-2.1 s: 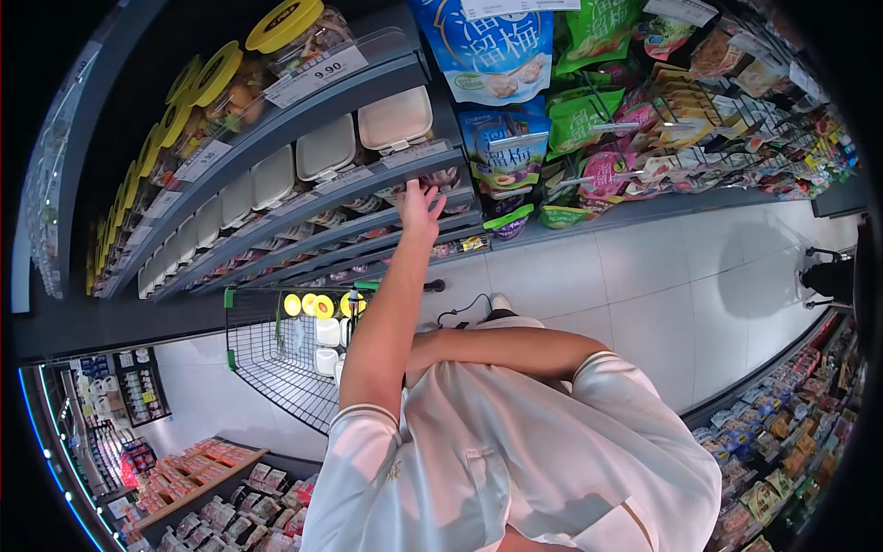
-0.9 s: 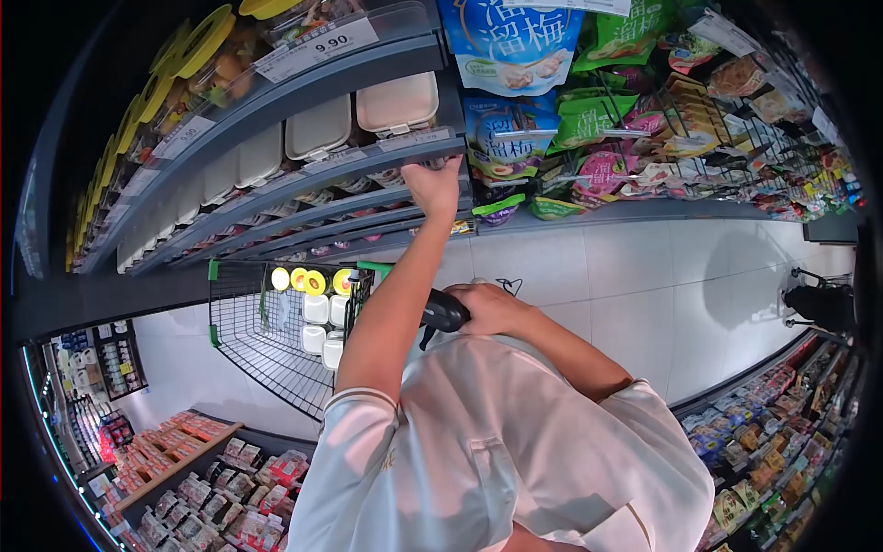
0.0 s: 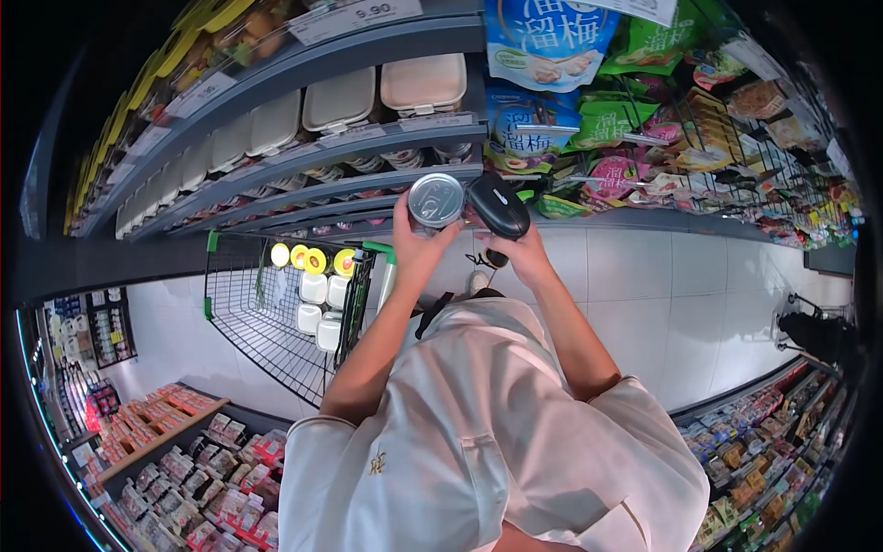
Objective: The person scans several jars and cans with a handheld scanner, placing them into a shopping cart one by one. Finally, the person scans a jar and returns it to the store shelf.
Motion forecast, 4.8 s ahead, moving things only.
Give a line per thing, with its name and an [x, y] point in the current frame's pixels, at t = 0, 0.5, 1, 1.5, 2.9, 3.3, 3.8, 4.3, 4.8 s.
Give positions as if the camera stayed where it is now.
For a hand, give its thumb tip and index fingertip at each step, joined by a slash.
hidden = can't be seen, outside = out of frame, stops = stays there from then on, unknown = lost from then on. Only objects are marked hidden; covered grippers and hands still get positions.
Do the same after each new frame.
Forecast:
black handheld barcode scanner: [498, 207] [443, 287] [399, 325] [369, 328] [311, 321] [328, 331] [331, 336] [324, 345] [317, 350]
clear jar with black and orange label: [436, 203] [360, 287] [331, 306] [332, 303] [289, 309] [289, 309] [269, 286] [281, 279] [279, 277]
left hand: [458, 224]/[417, 190] [318, 290]/[365, 255] [288, 310]/[332, 273] [294, 307]/[315, 271] [277, 313]/[272, 304] [294, 309]/[280, 313] [276, 282]/[261, 290] [289, 276]/[273, 284] [278, 281]/[267, 285]
right hand: [486, 240]/[481, 211] [458, 328]/[440, 291] [435, 353]/[395, 319] [403, 356]/[367, 323] [327, 351]/[320, 326] [335, 354]/[338, 337] [333, 362]/[328, 332] [324, 367]/[321, 340] [320, 371]/[321, 352]

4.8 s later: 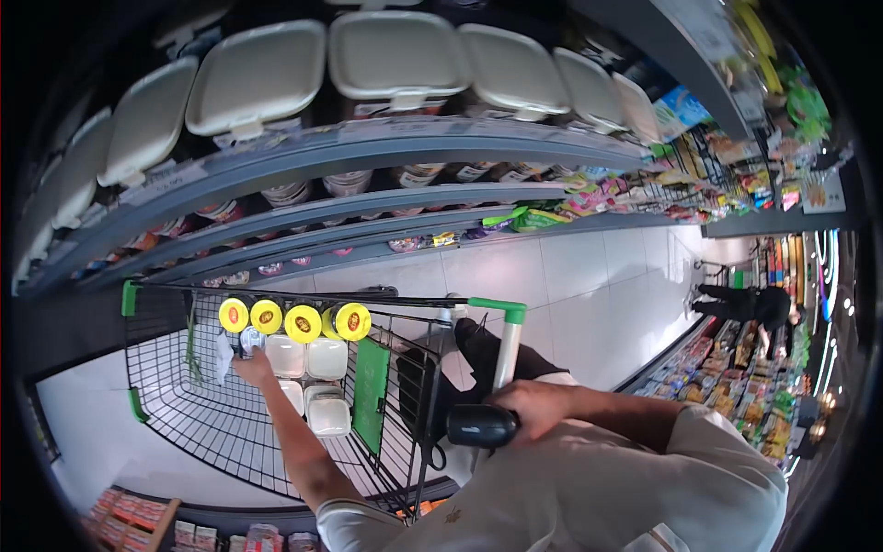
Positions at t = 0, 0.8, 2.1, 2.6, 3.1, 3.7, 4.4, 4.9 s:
black handheld barcode scanner: [481, 425] [513, 437] [644, 276] [662, 297] [672, 330] [638, 289] [437, 425] [417, 439]
clear dried fruit jar with silver lid: hidden [545, 169] [576, 259] [605, 303] [597, 314] [585, 328] [248, 388] [227, 354]
left hand: [253, 346]/[237, 353] [555, 189]/[511, 166] [584, 266]/[562, 244] [605, 314]/[603, 270] [591, 319]/[607, 278] [608, 361]/[560, 312] [247, 406]/[244, 392] [224, 362]/[224, 364]
right hand: [511, 446]/[493, 424] [532, 436]/[514, 428] [643, 309]/[635, 284] [661, 333]/[653, 311] [683, 344]/[675, 324] [639, 328]/[630, 315] [462, 460]/[444, 440] [435, 467]/[419, 446]

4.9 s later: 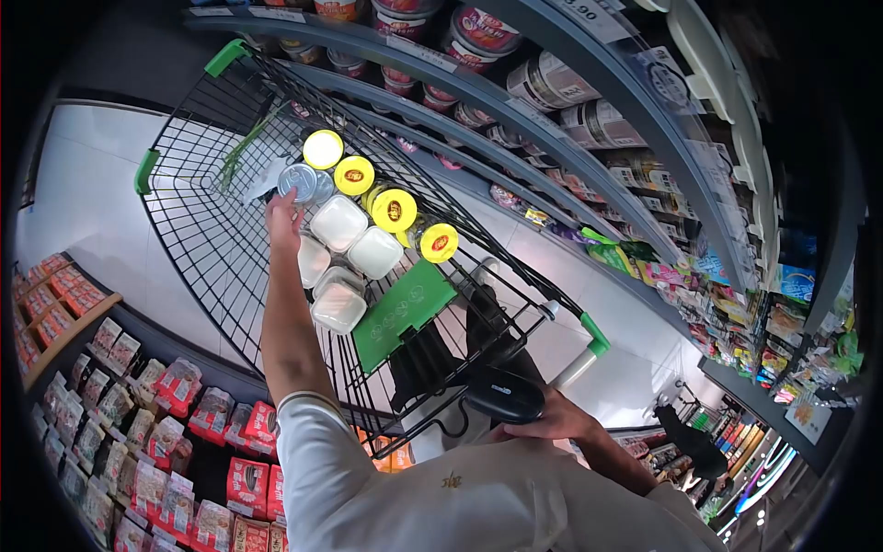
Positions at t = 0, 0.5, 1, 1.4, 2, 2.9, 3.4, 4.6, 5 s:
black handheld barcode scanner: [502, 395] [488, 391] [504, 398] [528, 413] [570, 424] [679, 374] [694, 422] [522, 366] [506, 371]
clear dried fruit jar with silver lid: hidden hidden hidden [689, 218] [683, 220] [680, 302] [666, 350] [334, 297] [261, 206]
left hand: [292, 190]/[285, 193] [290, 188]/[288, 187] [442, 255]/[446, 246] [678, 276]/[678, 227] [699, 225]/[697, 200] [684, 311]/[673, 288] [668, 344]/[674, 327] [334, 320]/[314, 279] [258, 212]/[239, 210]
right hand: [508, 429]/[497, 401] [498, 426]/[489, 404] [519, 430]/[519, 406] [538, 429]/[536, 404] [577, 431]/[570, 413] [671, 400]/[677, 372] [687, 444]/[697, 418] [522, 411]/[505, 384] [509, 405]/[502, 393]

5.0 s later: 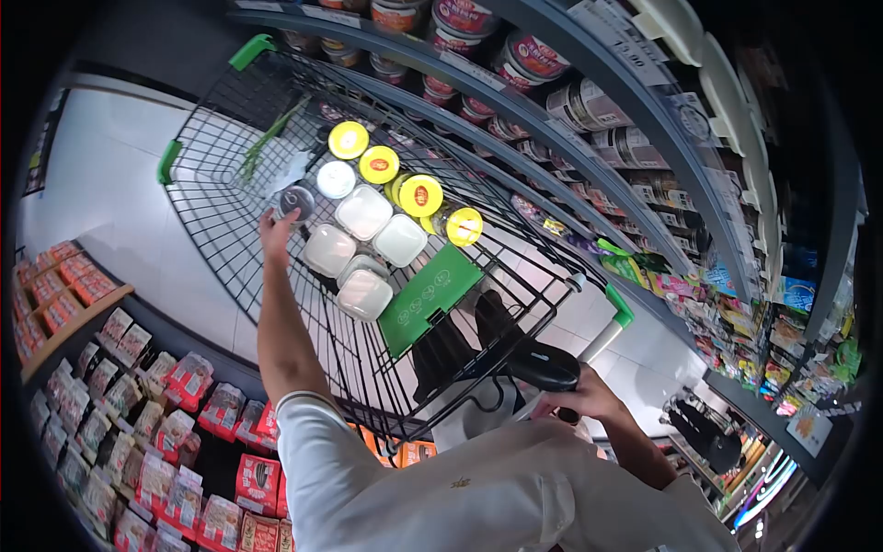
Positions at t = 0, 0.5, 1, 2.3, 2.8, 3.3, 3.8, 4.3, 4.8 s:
black handheld barcode scanner: [541, 366] [538, 374] [532, 380] [682, 364] [703, 413] [691, 421] [696, 370] [653, 346] [535, 372]
clear dried fruit jar with silver lid: hidden hidden hidden [796, 391] [794, 468] [788, 497] [788, 499] [754, 536] [274, 283]
left hand: [294, 209]/[271, 207] [312, 208]/[306, 196] [402, 202]/[399, 183] [695, 270]/[688, 231] [688, 322]/[680, 305] [672, 361]/[677, 337] [649, 394]/[650, 337] [586, 406]/[597, 368] [279, 230]/[275, 230]
right hand: [544, 397]/[536, 387] [545, 405]/[541, 396] [550, 414]/[545, 402] [667, 393]/[671, 373] [691, 439]/[700, 414] [685, 442]/[692, 419] [683, 400]/[678, 376] [639, 384]/[628, 359] [542, 407]/[535, 393]

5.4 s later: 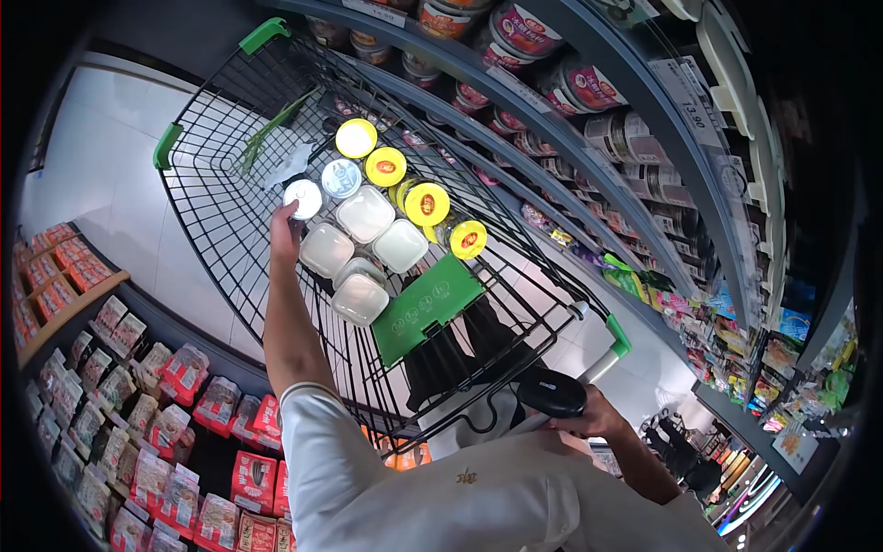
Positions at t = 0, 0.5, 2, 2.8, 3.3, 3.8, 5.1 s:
black handheld barcode scanner: [550, 392] [547, 393] [527, 398] [482, 394] [606, 389] [652, 368] [666, 443]
clear dried fruit jar with silver lid: [304, 200] [245, 229] stops
clear jar with silver pull-tab lid: hidden hidden hidden hidden [721, 251] [721, 247] [651, 404]
wire shopping cart with green trim: [338, 232] [338, 232] [298, 275] [259, 255] stops
left hand: [294, 202]/[296, 196] [295, 236]/[275, 239] [334, 372]/[308, 372] [525, 296]/[524, 280] [695, 234]/[674, 187] [696, 217]/[680, 182] [628, 360]/[602, 312]
right hand: [554, 424]/[548, 407] [553, 425]/[550, 415] [544, 422]/[540, 406] [502, 420]/[498, 398] [602, 420]/[605, 391] [640, 400]/[644, 373] [664, 470]/[674, 440]

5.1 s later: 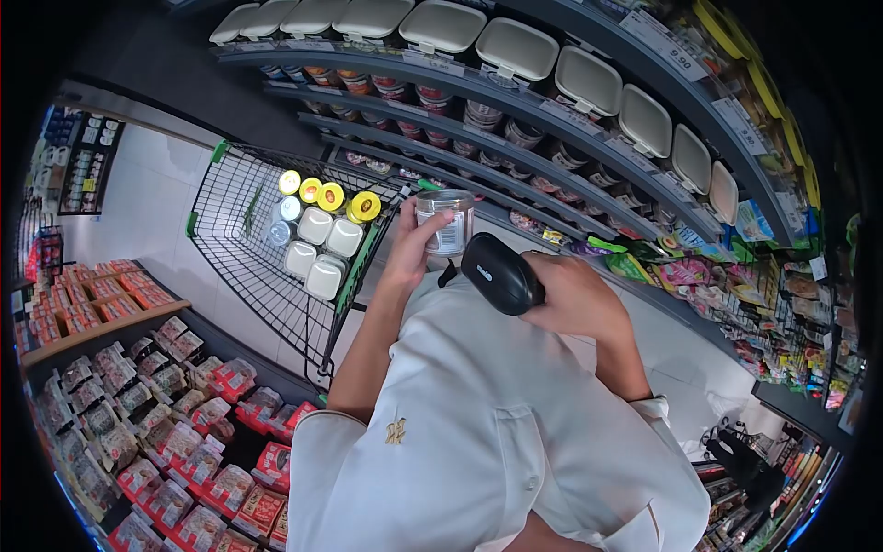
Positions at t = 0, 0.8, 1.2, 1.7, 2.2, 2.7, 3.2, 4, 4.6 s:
black handheld barcode scanner: [502, 273] [524, 221] [449, 234] [373, 275] [370, 275] [371, 276] [366, 280] [370, 293] [493, 259]
clear jar with silver pull-tab lid: [444, 222] [465, 243] [378, 260] [247, 244] [269, 249] [280, 254] stops
clear jar with silver lid and white label: hidden hidden hidden hidden hidden hidden hidden [481, 111] [469, 157]
left hand: [448, 215]/[434, 197] [433, 234]/[434, 214] [367, 269]/[371, 245] [246, 244]/[252, 248] [269, 251]/[276, 252] [284, 257]/[283, 262] [300, 193]/[295, 183] [505, 96]/[496, 91] [472, 164]/[457, 130]
right hand: [524, 313]/[522, 277] [516, 254]/[507, 227] [441, 269]/[434, 254] [372, 303]/[371, 289] [368, 296]/[367, 272] [366, 293]/[374, 275] [362, 296]/[372, 299] [379, 312]/[381, 311] [486, 294]/[479, 271]

